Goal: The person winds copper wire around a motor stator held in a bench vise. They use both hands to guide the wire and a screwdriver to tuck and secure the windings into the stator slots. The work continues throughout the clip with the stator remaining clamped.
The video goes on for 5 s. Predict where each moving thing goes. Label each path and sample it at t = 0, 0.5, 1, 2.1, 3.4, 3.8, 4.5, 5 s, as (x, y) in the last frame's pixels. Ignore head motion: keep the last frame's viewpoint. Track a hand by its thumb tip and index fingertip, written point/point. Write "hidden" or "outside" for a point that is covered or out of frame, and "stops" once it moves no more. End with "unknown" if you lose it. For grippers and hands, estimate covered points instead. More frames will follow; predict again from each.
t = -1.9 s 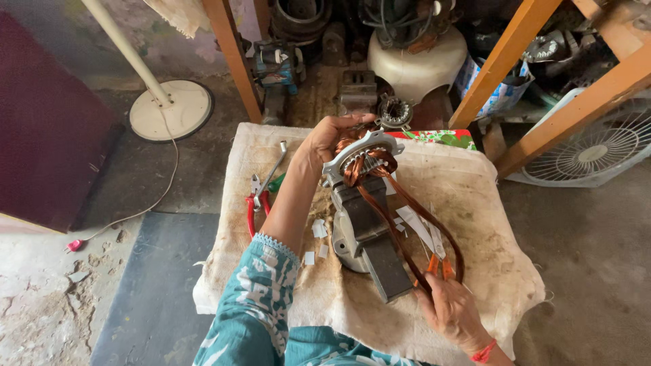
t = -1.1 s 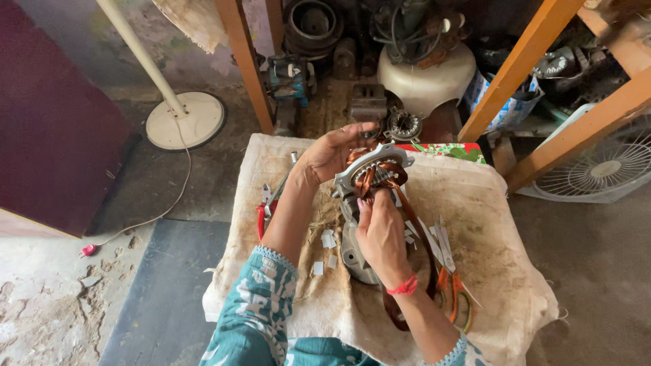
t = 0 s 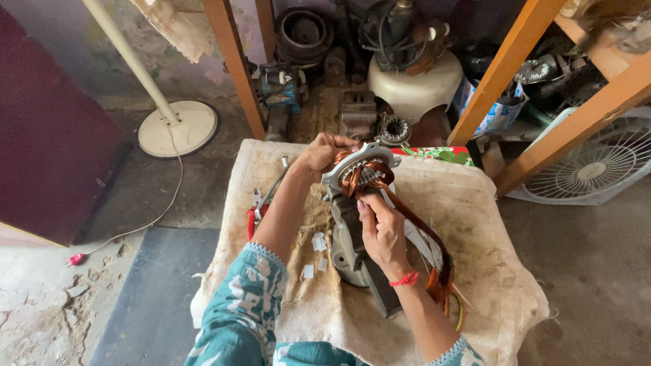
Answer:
copper wire coil: (432, 244) (430, 244) (424, 236) (431, 246) (422, 237) (420, 232) (420, 229) (415, 247)
right hand: (359, 203)/(358, 199) (351, 205)/(360, 192) (345, 196)/(355, 202) (380, 194)/(392, 189) (350, 204)/(358, 197) (343, 197)/(355, 206) (339, 196)/(359, 211) (376, 237)/(373, 224)

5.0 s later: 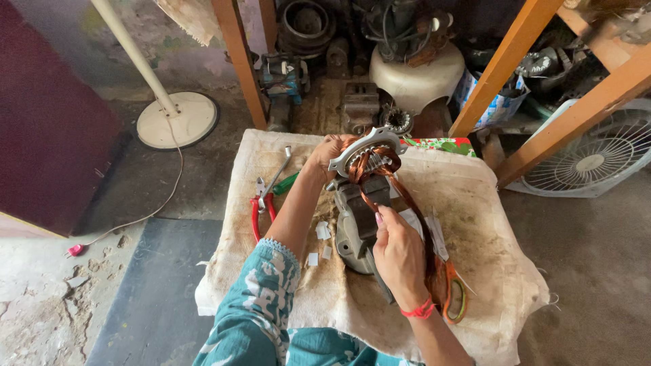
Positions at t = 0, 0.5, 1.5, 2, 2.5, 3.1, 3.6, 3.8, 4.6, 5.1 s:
copper wire coil: (419, 232) (415, 242) (390, 254) (390, 251) (395, 262) (406, 255) (427, 263) (446, 261) (461, 214) (443, 219)
left hand: (357, 143)/(363, 139) (340, 139)/(343, 132) (364, 191)/(373, 204) (372, 203)/(380, 221) (373, 236)/(381, 255) (372, 263)/(352, 241) (412, 220)/(412, 208) (424, 229)/(410, 215) (401, 181)/(395, 202) (385, 202)/(382, 200)
right hand: (382, 220)/(378, 208) (381, 280)/(381, 257) (386, 173)/(391, 188) (397, 187)/(391, 208) (408, 226)/(405, 244) (420, 237)/(413, 246) (432, 248)/(424, 249) (453, 249)/(447, 247) (393, 292)/(397, 277) (385, 204)/(388, 196)

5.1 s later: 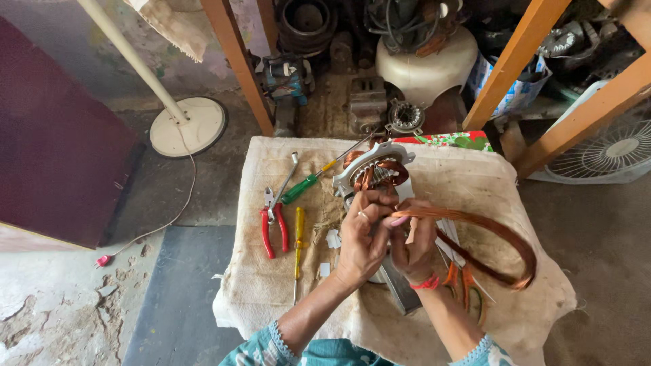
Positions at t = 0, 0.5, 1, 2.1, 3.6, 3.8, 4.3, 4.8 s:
copper wire coil: (463, 236) (441, 273) (448, 186) (442, 208) (434, 207) (433, 211) (428, 213) (427, 212)
left hand: (397, 219)/(393, 216) (398, 261)/(396, 242) (449, 165)/(425, 162) (416, 173)/(411, 169) (353, 160)/(365, 149) (355, 165)/(373, 156) (363, 170)/(365, 164) (370, 169)/(375, 163)
right hand: (397, 218)/(400, 210) (380, 240)/(380, 230) (391, 222)/(386, 223) (384, 209)/(385, 196) (378, 197)/(377, 199) (377, 196)/(376, 198) (376, 195)/(374, 193) (375, 195)/(372, 193)

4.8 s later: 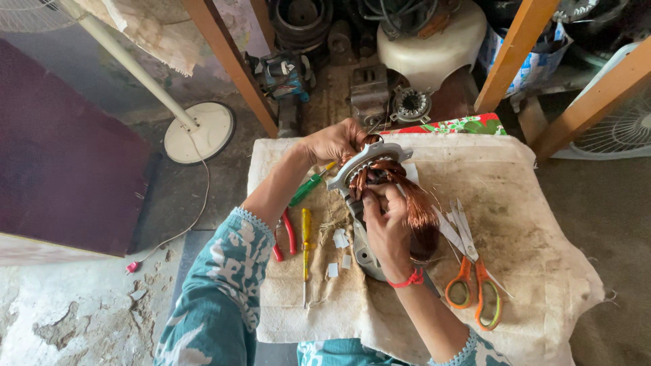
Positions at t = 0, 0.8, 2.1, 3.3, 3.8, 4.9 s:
copper wire coil: (419, 211) (419, 204) (404, 214) (455, 234) stops
left hand: (362, 166)/(367, 160) (358, 162)/(367, 157) (354, 169)/(356, 161) (357, 169)/(356, 160) (359, 181)/(365, 167) (365, 171)/(376, 160)
right hand: (366, 194)/(364, 192) (364, 198)/(364, 194) (407, 188)/(410, 188) (370, 245)/(374, 228) (313, 259)/(313, 251) (377, 135)/(362, 131)

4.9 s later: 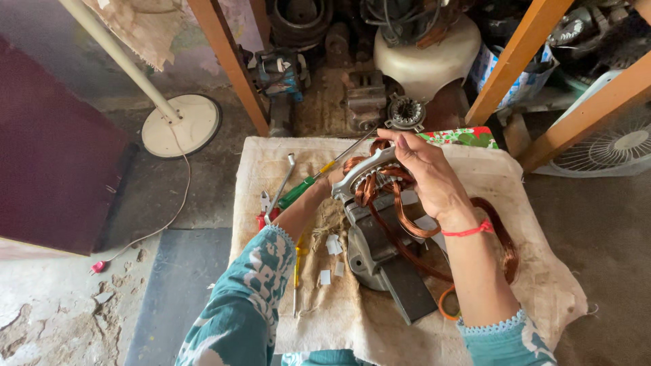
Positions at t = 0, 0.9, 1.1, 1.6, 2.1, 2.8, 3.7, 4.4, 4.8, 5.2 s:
left hand: (369, 177)/(378, 167) (381, 169)/(388, 168) (393, 167)/(397, 163) (396, 171)/(399, 164) (340, 150)/(347, 162) (346, 169)/(343, 158) (348, 186)/(348, 183) (347, 182)/(356, 180) (363, 162)/(367, 168) (376, 151)/(377, 161)
right hand: (399, 144)/(380, 139) (383, 188)/(387, 128) (385, 178)/(387, 127) (396, 165)/(388, 124) (468, 155)/(464, 107) (358, 180)/(357, 174) (422, 126)/(420, 134) (383, 283)/(395, 271) (390, 286)/(408, 269) (368, 286)/(379, 263)

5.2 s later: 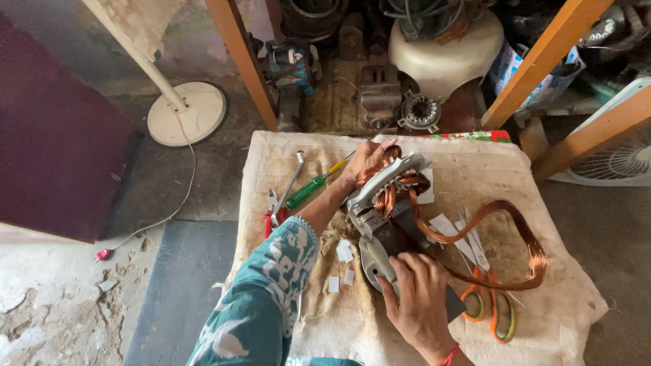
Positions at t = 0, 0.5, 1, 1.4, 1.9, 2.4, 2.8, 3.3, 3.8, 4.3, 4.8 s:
motor stator with silver flange: (390, 183) (391, 185) (391, 185) (391, 185) (391, 185) (389, 181) (387, 183) (386, 183) (385, 187) (381, 185) (374, 189)
left hand: (389, 144)/(389, 154) (386, 150)/(393, 163) (400, 162)/(398, 159) (390, 164)/(392, 170) (382, 168)/(394, 169) (390, 171)/(399, 157) (397, 173)/(399, 173) (388, 173)/(386, 174) (343, 195)/(345, 199) (325, 202)/(326, 207) (342, 180)/(329, 182)
right hand: (380, 284)/(393, 262) (391, 274)/(398, 250) (393, 277)/(402, 251) (393, 275)/(405, 248) (337, 223)/(428, 184) (342, 195)/(424, 166) (343, 192)/(417, 164) (342, 196)/(415, 167) (338, 208)/(416, 178) (330, 219)/(412, 165) (332, 213)/(389, 164)

